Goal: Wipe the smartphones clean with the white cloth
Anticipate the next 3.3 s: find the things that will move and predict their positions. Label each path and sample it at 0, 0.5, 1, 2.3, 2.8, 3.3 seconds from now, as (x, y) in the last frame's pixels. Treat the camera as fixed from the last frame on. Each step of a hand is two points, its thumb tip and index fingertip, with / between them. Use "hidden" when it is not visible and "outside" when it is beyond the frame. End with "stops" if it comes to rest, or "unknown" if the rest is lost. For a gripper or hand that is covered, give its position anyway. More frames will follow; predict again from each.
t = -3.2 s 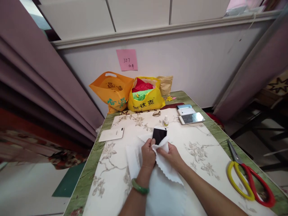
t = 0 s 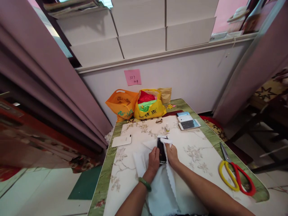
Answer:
white smartphone with black screen: (162, 149) (156, 147) hidden hidden (156, 153) hidden
white cloth: (164, 181) (161, 179) (157, 177) (163, 182) (166, 183) (164, 182)
left hand: (158, 149)/(160, 152) (151, 146)/(155, 143) unknown

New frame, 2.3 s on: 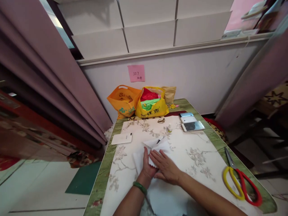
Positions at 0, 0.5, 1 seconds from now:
right hand: (153, 177)/(150, 156) (159, 154)/(162, 140) (154, 173)/(150, 155)

